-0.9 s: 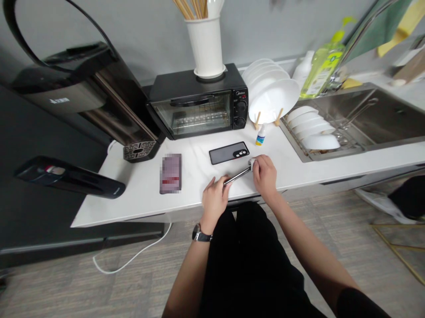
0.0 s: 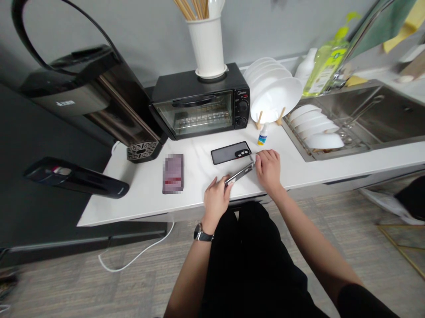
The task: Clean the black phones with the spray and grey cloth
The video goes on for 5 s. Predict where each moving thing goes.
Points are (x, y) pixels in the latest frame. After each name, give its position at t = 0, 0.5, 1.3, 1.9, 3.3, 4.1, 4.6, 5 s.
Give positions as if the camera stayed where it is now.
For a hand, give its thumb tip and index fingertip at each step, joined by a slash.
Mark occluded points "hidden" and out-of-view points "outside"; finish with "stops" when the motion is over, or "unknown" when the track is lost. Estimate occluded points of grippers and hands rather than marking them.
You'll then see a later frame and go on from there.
black phone: (240, 174) (247, 169) (240, 170) (245, 164) hidden hidden (249, 162) (248, 163)
grey cloth: (254, 159) (222, 183) (262, 159) (260, 161) (234, 170) (237, 164) (255, 151) (234, 166)
left hand: (232, 183)/(231, 177) (226, 185)/(230, 181) (228, 177)/(227, 175) (238, 164)/(237, 167) (242, 171)/(242, 172) (241, 174)/(243, 172) (247, 171)/(246, 164) (242, 172)/(242, 166)
right hand: (255, 157)/(252, 162) (226, 182)/(219, 175) (265, 153)/(264, 165) (262, 154)/(262, 166) (237, 166)/(230, 162) (237, 157)/(235, 162) (263, 139)/(260, 155) (236, 161)/(230, 164)

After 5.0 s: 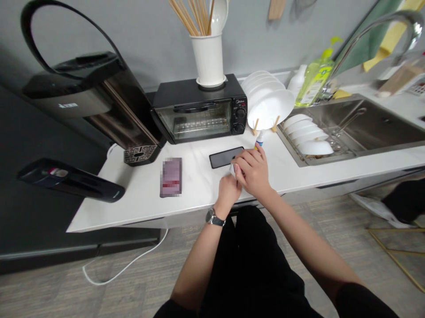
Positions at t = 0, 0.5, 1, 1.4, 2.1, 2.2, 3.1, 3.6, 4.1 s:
grey cloth: (233, 170) (248, 157) (237, 167) (237, 170) (248, 159) (241, 167) (254, 155) (237, 171) (244, 160)
right hand: (235, 165)/(229, 168) (253, 147)/(252, 161) (239, 160)/(234, 165) (239, 161)/(238, 164) (254, 151)/(246, 161) (247, 157)/(239, 163) (259, 144)/(254, 164) (239, 160)/(237, 168) (249, 145)/(254, 164)

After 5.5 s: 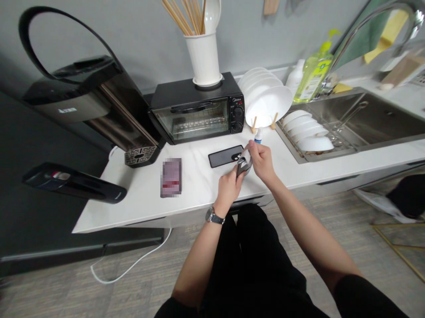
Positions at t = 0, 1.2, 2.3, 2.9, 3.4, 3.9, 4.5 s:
black phone: (243, 166) (245, 165) (243, 167) (245, 167) (247, 167) (254, 166) (257, 166)
grey cloth: (246, 155) (250, 153) (247, 158) (237, 167) (257, 156) (273, 157) (242, 162)
left hand: (243, 173)/(241, 166) (243, 173)/(241, 166) (244, 173)/(242, 167) (242, 174)/(240, 177) (246, 175)/(245, 170) (246, 174)/(244, 176) (234, 179)/(238, 180)
right hand: (249, 140)/(251, 159) (256, 140)/(254, 158) (253, 145)/(248, 159) (237, 153)/(245, 167) (263, 142)/(260, 159) (282, 146)/(277, 162) (231, 178)/(224, 171)

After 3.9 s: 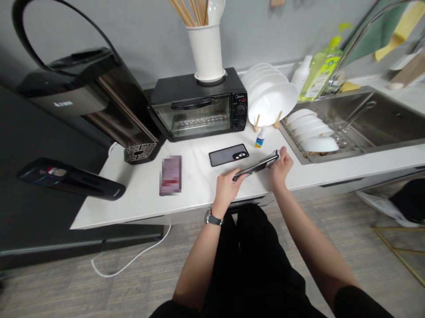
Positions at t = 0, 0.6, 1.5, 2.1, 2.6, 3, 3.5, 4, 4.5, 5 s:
black phone: (256, 166) (259, 166) (259, 165) (251, 170) (260, 165) (246, 172) (251, 167) (261, 163) (251, 169) (252, 166)
grey cloth: (276, 157) (243, 162) (230, 177) (261, 163) (233, 178) (251, 167) (267, 154) (233, 176) (268, 156) (240, 171)
left hand: (248, 175)/(245, 176) (235, 179)/(239, 180) (237, 177)/(240, 180) (248, 175)/(246, 173) (237, 178)/(240, 182) (245, 175)/(245, 176) (246, 174)/(243, 179) (236, 178)/(240, 181) (247, 174)/(242, 179) (240, 174)/(240, 180)
right hand: (286, 147)/(280, 163) (232, 178)/(225, 171) (234, 174)/(227, 173) (266, 158)/(258, 157) (238, 176)/(231, 171) (253, 165)/(251, 164) (274, 147)/(272, 162) (235, 176)/(229, 172) (276, 149)/(264, 156) (244, 170)/(238, 168)

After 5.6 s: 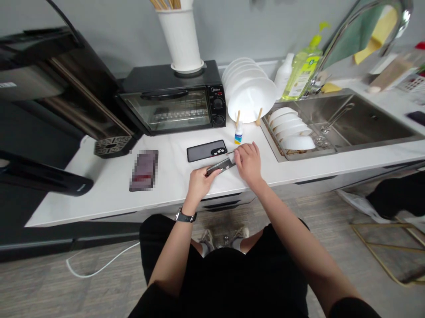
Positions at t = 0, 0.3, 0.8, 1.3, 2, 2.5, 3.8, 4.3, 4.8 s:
black phone: (223, 164) (226, 163) (223, 168) (221, 168) (224, 164) (239, 157) (214, 169) (223, 166) (240, 158)
grey cloth: (233, 154) (241, 150) (228, 162) (225, 161) (239, 152) (208, 171) (216, 162) (239, 151) (207, 171)
left hand: (219, 169)/(215, 177) (218, 169)/(215, 178) (221, 172)/(222, 170) (219, 171)/(220, 171) (219, 170)/(218, 172) (212, 171)/(215, 175) stops
right hand: (234, 150)/(231, 155) (245, 145)/(246, 158) (229, 158)/(225, 160) (228, 156)/(225, 160) (244, 147)/(236, 150) (208, 166)/(208, 164) (220, 158)/(216, 158) (243, 146)/(238, 152) (211, 166)/(208, 167)

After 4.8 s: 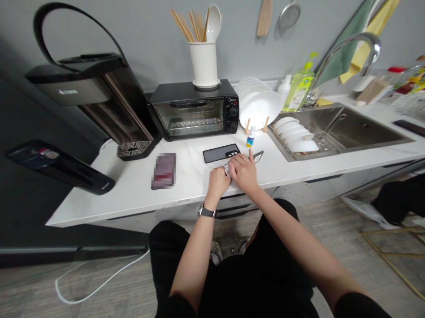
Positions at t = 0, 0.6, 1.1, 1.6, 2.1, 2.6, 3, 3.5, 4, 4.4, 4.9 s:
black phone: (255, 158) (241, 164) (237, 166) (255, 158) (244, 163) (237, 156) (244, 155) (246, 154) (238, 164) (244, 158) (244, 160)
grey cloth: (227, 169) (254, 153) (241, 160) (227, 171) (257, 152) (258, 153) (261, 153) (268, 136) (234, 149) (245, 138) (248, 142)
left hand: (230, 170)/(232, 176) (238, 169)/(238, 169) (236, 169)/(234, 173) (230, 170)/(231, 174) (238, 170)/(238, 168) (233, 154)/(228, 152) (246, 155)/(241, 153) (244, 165)/(243, 162) stops
right hand: (231, 163)/(228, 165) (255, 146)/(259, 160) (244, 154)/(240, 159) (228, 165)/(225, 164) (262, 146)/(258, 158) (267, 143)/(264, 159) (268, 144)/(267, 159) (282, 134)/(265, 129) (236, 142)/(237, 150) (251, 128)/(253, 147) (255, 134)/(250, 147)

